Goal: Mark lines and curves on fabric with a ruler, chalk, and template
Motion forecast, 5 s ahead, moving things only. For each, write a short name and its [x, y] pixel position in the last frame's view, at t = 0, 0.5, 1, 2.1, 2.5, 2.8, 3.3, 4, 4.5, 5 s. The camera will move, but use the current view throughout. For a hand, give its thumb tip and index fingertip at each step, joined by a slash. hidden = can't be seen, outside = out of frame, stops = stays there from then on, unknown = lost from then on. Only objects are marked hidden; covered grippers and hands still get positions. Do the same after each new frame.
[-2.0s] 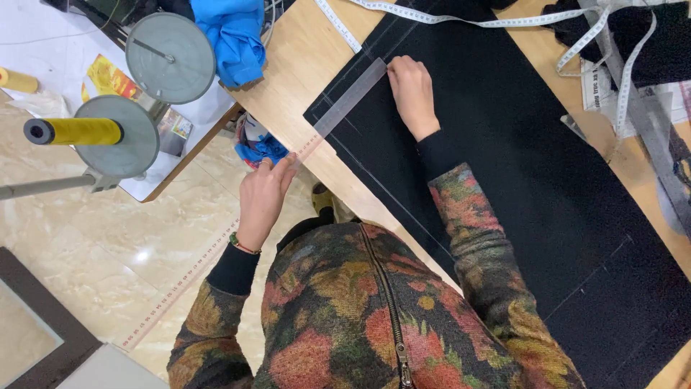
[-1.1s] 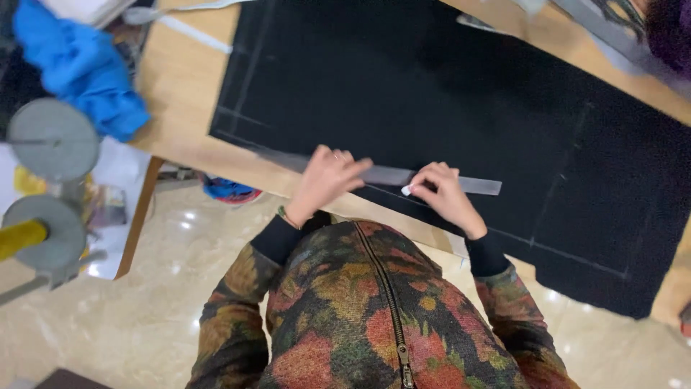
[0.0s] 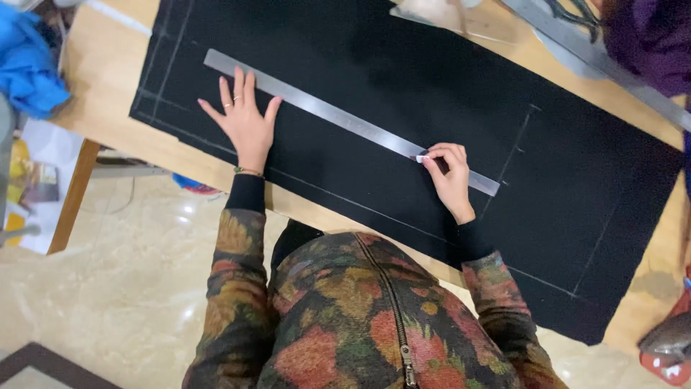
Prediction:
clear plastic ruler: [351, 123] [351, 121] [355, 116] [345, 114] [347, 121] [345, 123] [332, 112] [345, 115] [353, 116] [352, 117]
white tailor's chalk: [421, 159] [416, 157] [427, 165] [421, 141] [240, 58] [202, 42] [365, 113] [419, 133] [458, 148] [487, 168]
left hand: [280, 95]/[251, 72] [279, 90]/[243, 67] [282, 83]/[247, 62] [280, 92]/[240, 67] [263, 101]/[242, 73] [274, 118]/[256, 74] [278, 122]/[262, 78] [383, 177]/[380, 140] [428, 193]/[422, 158] [446, 197]/[447, 168]
right hand: [424, 157]/[426, 157] [419, 155]/[422, 159] [432, 165]/[433, 166] [426, 140]/[428, 142] [242, 56]/[244, 54] [200, 37]/[199, 37] [363, 109]/[364, 110] [356, 110]/[356, 112] [459, 143]/[460, 147] [489, 168]/[487, 172]

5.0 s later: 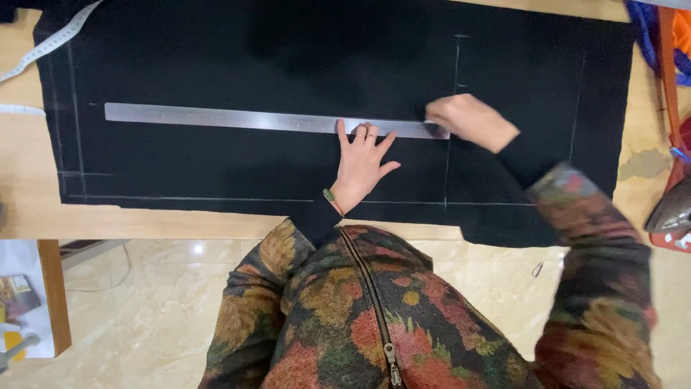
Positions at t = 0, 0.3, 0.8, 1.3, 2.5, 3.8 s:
clear plastic ruler: [278, 121] [279, 120] [272, 131] [222, 137] [195, 121] [200, 121]
white tailor's chalk: [429, 121] [504, 113] [401, 168] [332, 155] [216, 120] hidden
left hand: [401, 164]/[392, 135] [397, 156]/[391, 130] [348, 143]/[338, 135] [209, 131]/[174, 118] [112, 111]/[48, 98] [120, 112]/[59, 112]
right hand: [431, 121]/[431, 125] [505, 113]/[507, 113] [405, 168]/[409, 165] [333, 154]/[336, 151] [221, 115]/[221, 120] [86, 103]/[86, 102]

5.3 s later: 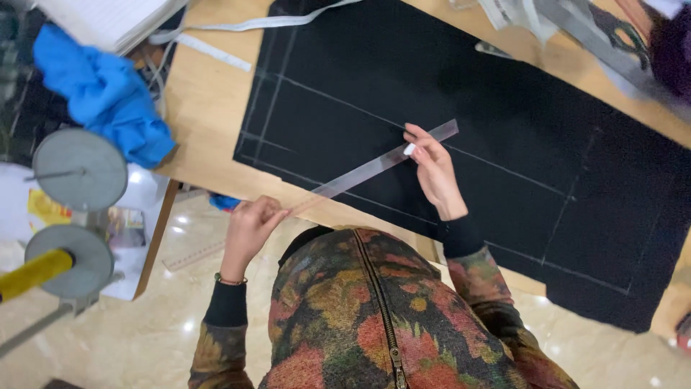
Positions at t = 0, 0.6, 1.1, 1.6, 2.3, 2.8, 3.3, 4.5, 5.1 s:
clear plastic ruler: [315, 197] [249, 190] [252, 181] [248, 173] [246, 171] [246, 176] [246, 178] [245, 181] [241, 184]
white tailor's chalk: [409, 149] [290, 127] [303, 97] [319, 53] [318, 15] [328, 48] [329, 47] [311, 12] [299, 7]
left hand: [291, 216]/[279, 210] [247, 224]/[230, 219] [256, 200]/[251, 186] [248, 185]/[247, 169] [245, 187]/[244, 171] [248, 186]/[243, 172] stops
right hand: [413, 147]/[412, 149] [291, 124]/[294, 119] [304, 94]/[307, 93] [317, 48]/[323, 51] [319, 10]/[325, 14] [330, 46]/[330, 49] [331, 45]/[329, 41] [312, 7]/[311, 7] [300, 3]/[300, 3]

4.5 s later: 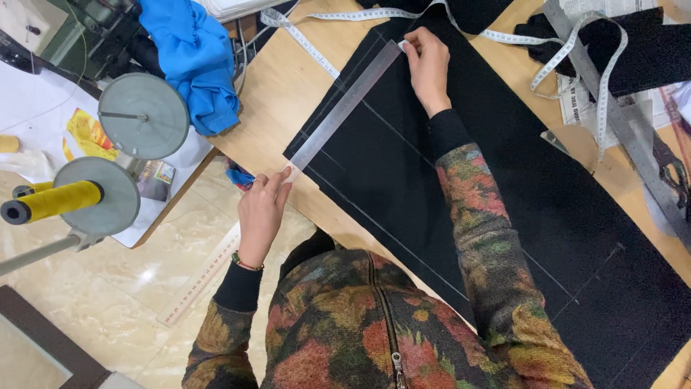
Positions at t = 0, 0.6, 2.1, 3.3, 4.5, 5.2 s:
clear plastic ruler: [284, 179] [280, 181] [284, 179] [280, 182] [416, 259] [442, 275]
white tailor's chalk: [403, 45] [393, 37] hidden [398, 43] [447, 298] [641, 216]
left hand: [288, 184]/[286, 170] [288, 182]/[285, 171] [288, 185]/[288, 173] [288, 182]/[286, 171] [423, 275]/[437, 264] [458, 292]/[448, 272]
right hand: [405, 41]/[404, 42] [395, 34]/[396, 34] [323, 151]/[319, 149] [399, 40]/[399, 42] [449, 300]/[454, 300] [649, 215]/[650, 217]

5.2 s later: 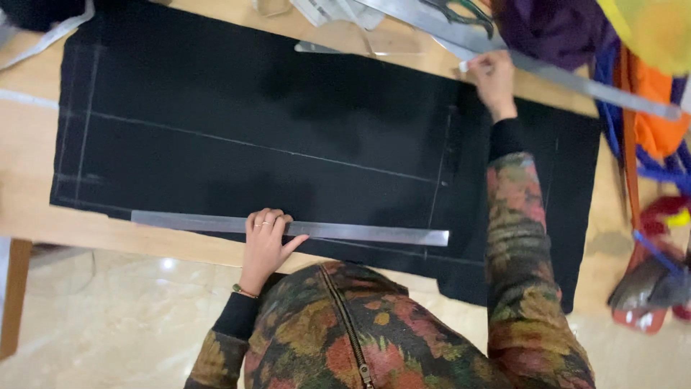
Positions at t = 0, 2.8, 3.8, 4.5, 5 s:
clear plastic ruler: [292, 228] [261, 266] [197, 303] stops
white tailor's chalk: [463, 67] hidden [329, 243] [377, 217] [377, 173]
long steel ruler: [518, 61] hidden [256, 250] [251, 244] [228, 255]
left hand: [307, 236]/[288, 222] [257, 249]/[248, 244] [123, 197]/[88, 185] [105, 222]/[65, 224] [96, 302]/[72, 318]

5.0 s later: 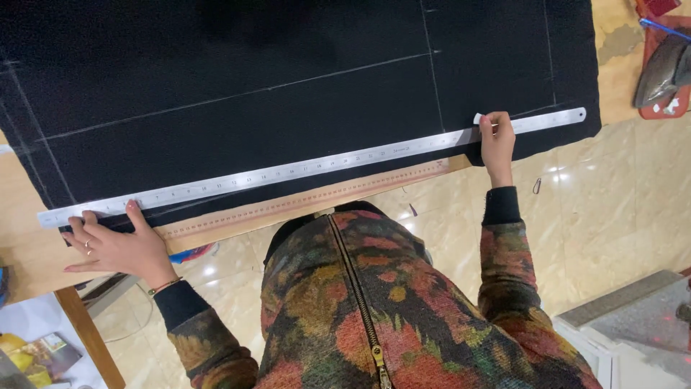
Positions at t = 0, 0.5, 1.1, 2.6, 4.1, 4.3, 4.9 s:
white tailor's chalk: [477, 119] [461, 116] [456, 111] hidden hidden hidden hidden
long steel ruler: [318, 165] [316, 169] [312, 166] [364, 187] [379, 186] [383, 189] [383, 183]
left hand: [126, 199]/[92, 212] [149, 209]/[118, 222] [148, 208]/[120, 222] [260, 126]/[205, 103] [419, 233]/[407, 198] [419, 232]/[407, 199] [446, 248]/[447, 219]
right hand: [484, 116]/[484, 121] [467, 113]/[468, 117] [460, 107]/[462, 112] [298, 141]/[303, 146] [362, 163]/[364, 168] [425, 199]/[429, 204] [442, 202]/[449, 207]

